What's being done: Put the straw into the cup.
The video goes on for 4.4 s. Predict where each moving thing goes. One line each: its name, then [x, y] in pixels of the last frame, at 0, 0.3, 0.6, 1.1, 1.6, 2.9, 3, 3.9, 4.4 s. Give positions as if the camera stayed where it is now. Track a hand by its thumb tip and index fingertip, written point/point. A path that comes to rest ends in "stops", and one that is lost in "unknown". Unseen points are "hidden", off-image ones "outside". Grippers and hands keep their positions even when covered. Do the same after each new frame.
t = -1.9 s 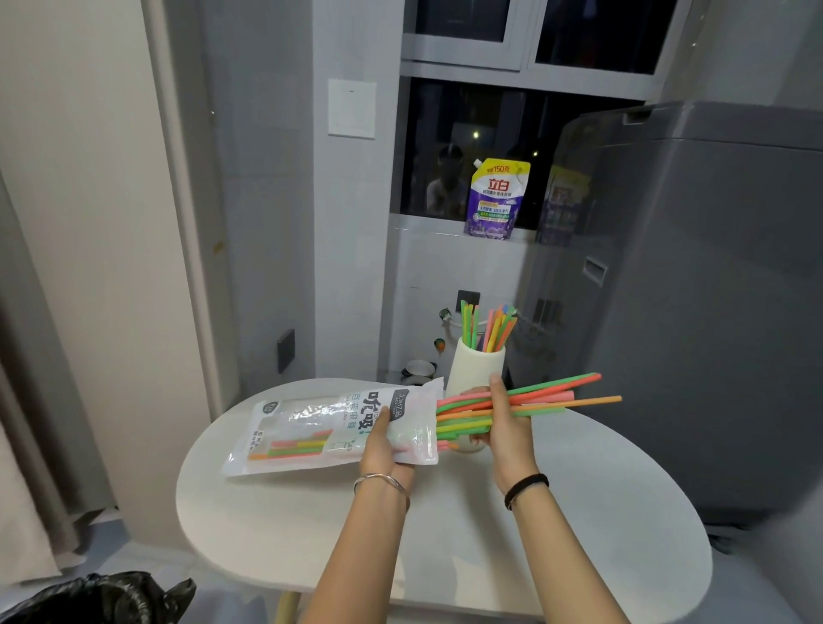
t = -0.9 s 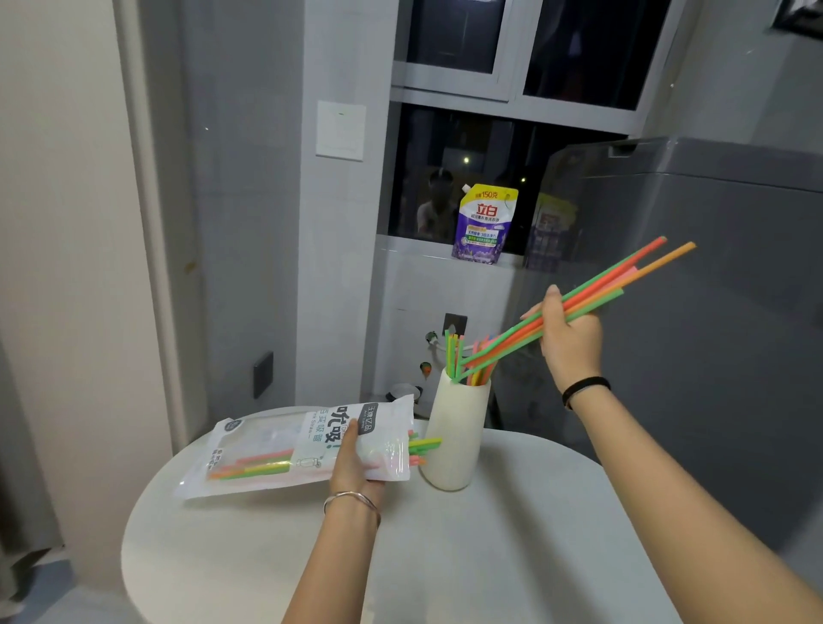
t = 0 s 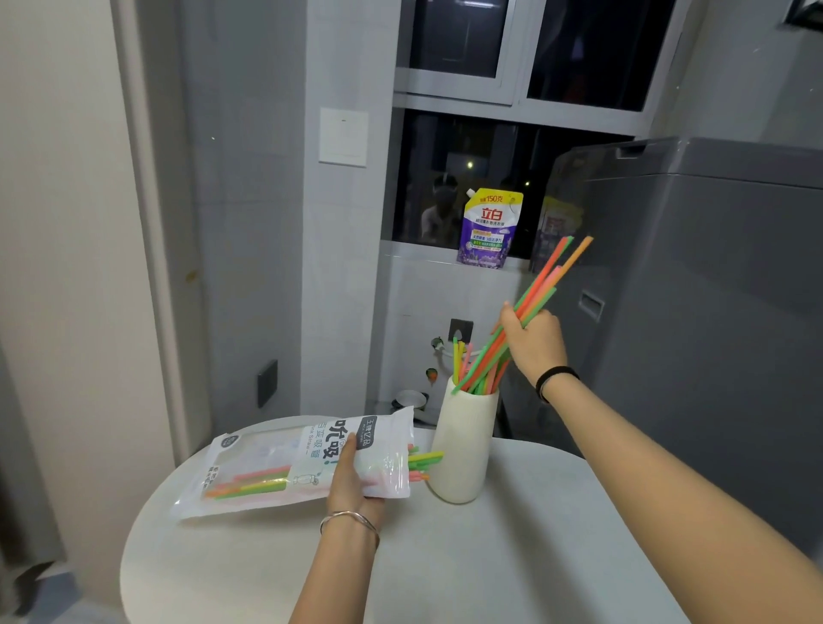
plastic straw package: [298, 462] [302, 462] [305, 461] [304, 461] [305, 460] [276, 469] [272, 472] [308, 470] [317, 459]
bunch of colorful straws: [521, 316] [532, 312] [504, 330] [487, 362] [480, 372] hidden hidden hidden hidden
bunch of colorful straws: hidden hidden hidden hidden hidden [403, 476] [408, 474] [490, 465] [526, 432]
left hand: [361, 433]/[376, 430] [365, 433]/[381, 432] [370, 433]/[379, 435] [368, 435]/[376, 436] [367, 433]/[377, 434] [344, 436]/[349, 434] [342, 439]/[344, 436] [376, 453]/[372, 447] [383, 441]/[379, 435]
right hand: [504, 302]/[502, 337] [518, 290]/[517, 328] [478, 325]/[487, 348] [474, 323]/[480, 318] [471, 336]/[463, 326] [445, 461]/[442, 471] [462, 453]/[458, 461] [504, 439]/[491, 457] [498, 410]/[496, 432]

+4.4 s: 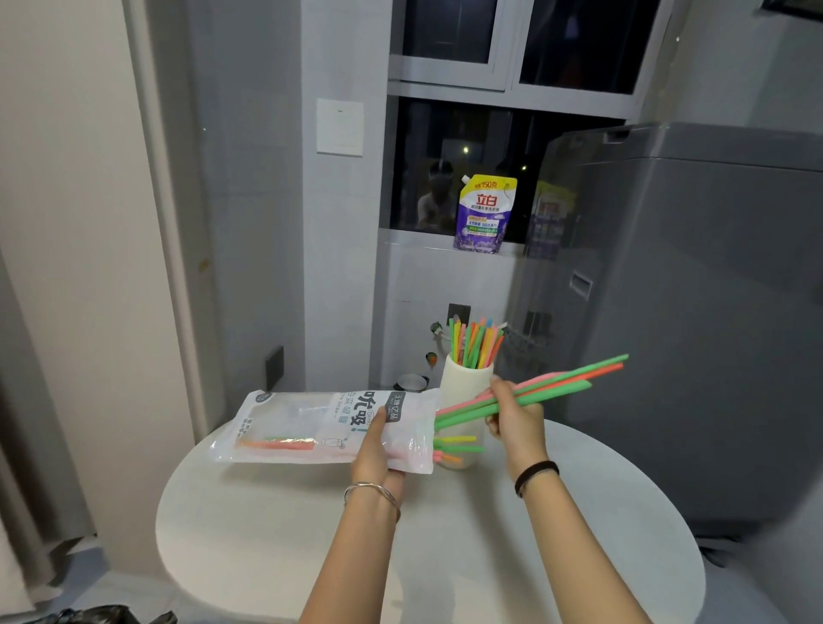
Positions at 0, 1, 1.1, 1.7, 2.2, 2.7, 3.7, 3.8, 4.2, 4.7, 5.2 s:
plastic straw package: [329, 428] [320, 424] [319, 424] [319, 425] [318, 424] [318, 423] [315, 423] [307, 417] [301, 367] [298, 437] [319, 438]
bunch of colorful straws: [517, 398] [538, 274] [535, 273] [502, 295] [498, 320] [492, 313] hidden hidden hidden hidden hidden
bunch of colorful straws: hidden [424, 434] [424, 434] [424, 434] [423, 435] [423, 436] [423, 433] [422, 438] [297, 377] [414, 437] [431, 430]
left hand: [388, 411]/[385, 407] [380, 399]/[376, 396] [378, 400]/[374, 397] [379, 400]/[373, 398] [378, 402]/[370, 400] [378, 402]/[370, 401] [375, 398]/[370, 394] [374, 397]/[369, 399] [388, 392]/[374, 394] [362, 408]/[358, 409] [379, 415]/[372, 413]
right hand: [492, 379]/[490, 398] [515, 265]/[514, 293] [512, 266]/[511, 292] [467, 310]/[481, 319] [478, 292]/[478, 296] [497, 260]/[495, 250] [472, 345]/[474, 337] [461, 391]/[452, 392] [426, 442]/[417, 450] [454, 411]/[457, 425] [458, 405]/[455, 423]

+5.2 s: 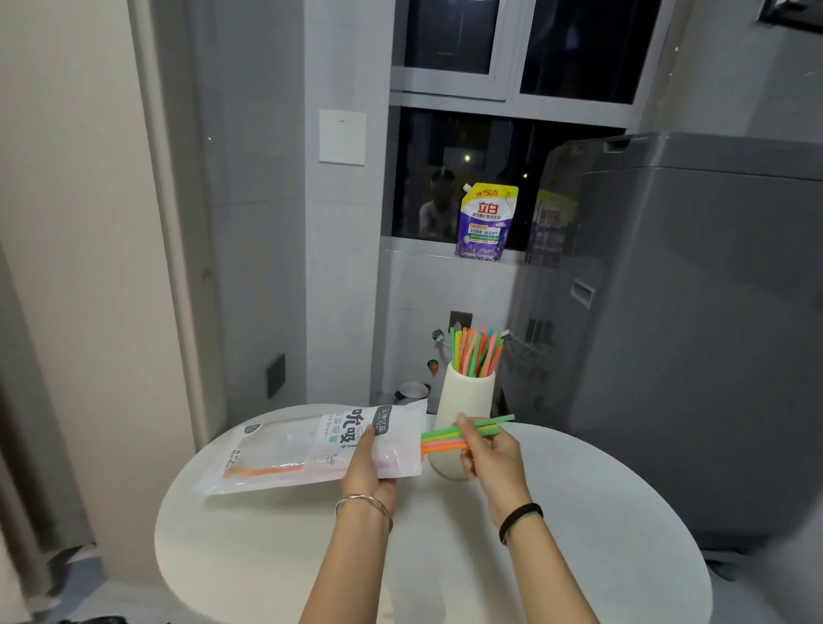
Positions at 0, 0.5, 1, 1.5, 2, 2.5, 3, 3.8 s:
bunch of colorful straws: [432, 440] [468, 435] [505, 430] [555, 359] [529, 286] [502, 291] [503, 286] [492, 312]
right hand: [459, 415]/[457, 433] [461, 409]/[452, 425] [481, 407]/[471, 429] [519, 339]/[505, 366] [498, 279]/[490, 310] [470, 298]/[473, 330] [479, 285]/[480, 317] [468, 309]/[465, 325]

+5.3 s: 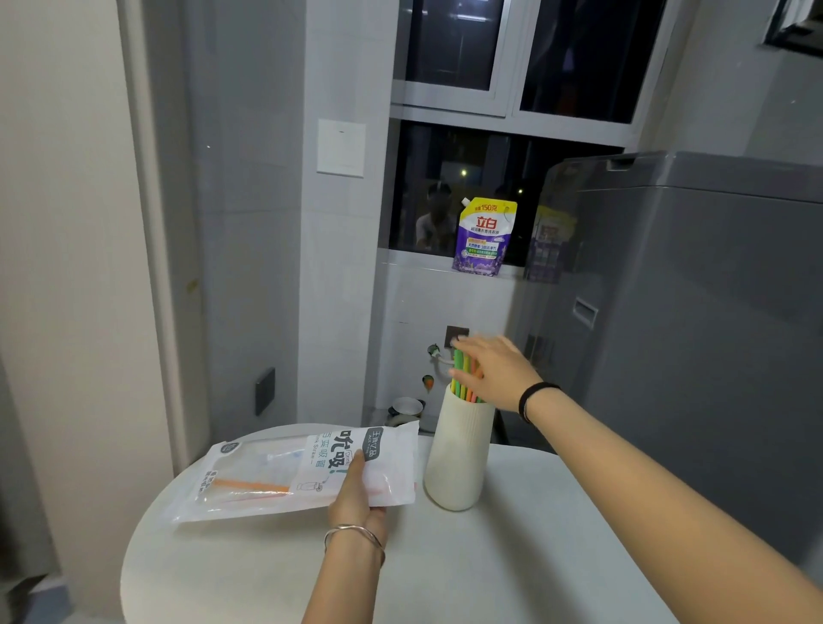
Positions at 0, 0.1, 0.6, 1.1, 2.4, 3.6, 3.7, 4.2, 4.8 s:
plastic straw package: [305, 472] [303, 473] [307, 470] [381, 395] [292, 450] [308, 459] stops
pair of orange and pink straws: [287, 489] [286, 488] [288, 485] [383, 399] [435, 484] [532, 321] [517, 327] [500, 339] [470, 341]
left hand: [368, 450]/[360, 448] [369, 449]/[360, 446] [367, 444]/[361, 443] [411, 446]/[396, 434] [358, 444]/[349, 458] [367, 447]/[353, 454] stops
right hand: [449, 370]/[454, 336] [451, 374]/[457, 333] [476, 392]/[473, 383] [413, 502]/[397, 495] [466, 472]/[451, 482] [511, 309]/[511, 339] [494, 320]/[496, 345] [483, 325]/[466, 336] [459, 313]/[476, 257]

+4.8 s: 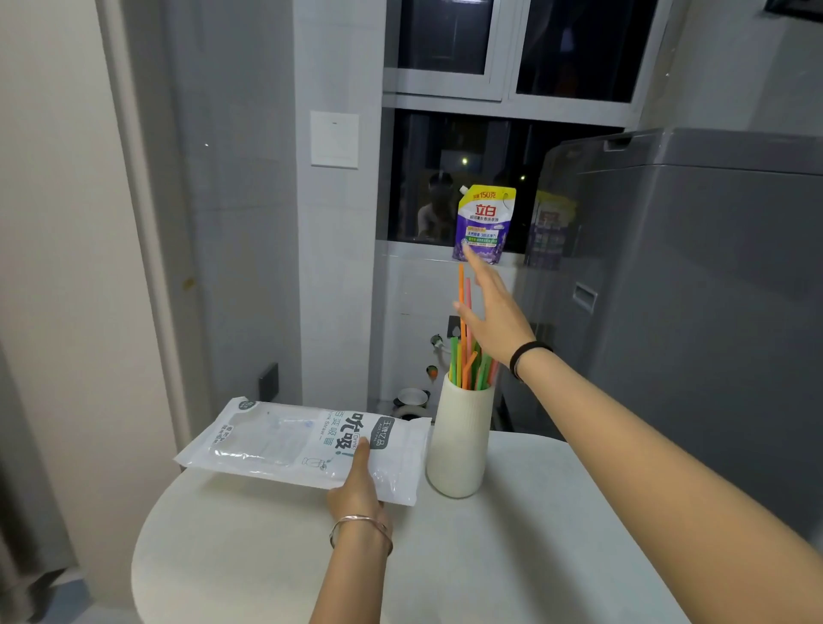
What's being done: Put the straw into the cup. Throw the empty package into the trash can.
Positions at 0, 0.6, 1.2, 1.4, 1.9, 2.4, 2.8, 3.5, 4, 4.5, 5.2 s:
plastic straw package: [311, 448] [313, 447] [312, 447] [312, 448] [311, 449] [332, 427] [368, 439] outside [284, 623] [286, 508] [301, 423]
pair of orange and pink straws: [465, 328] [463, 339] [467, 360] [466, 367] hidden hidden hidden hidden hidden hidden hidden
left hand: [367, 438]/[354, 442] [367, 438]/[354, 443] [366, 437]/[351, 440] [366, 437]/[351, 441] [368, 439]/[354, 443] [347, 425]/[362, 431] [354, 428]/[270, 454] [415, 449]/[416, 471] [342, 501]/[341, 523] [251, 427]/[262, 450] [256, 471]/[227, 439]
right hand: [454, 300]/[469, 244] [444, 289]/[440, 256] [445, 338]/[453, 292] [445, 360]/[457, 327] [444, 342]/[459, 318] [437, 399]/[453, 379] [468, 459]/[453, 456] [431, 487]/[420, 503] [428, 454]/[417, 466] [337, 481]/[345, 511] [338, 468]/[369, 460]

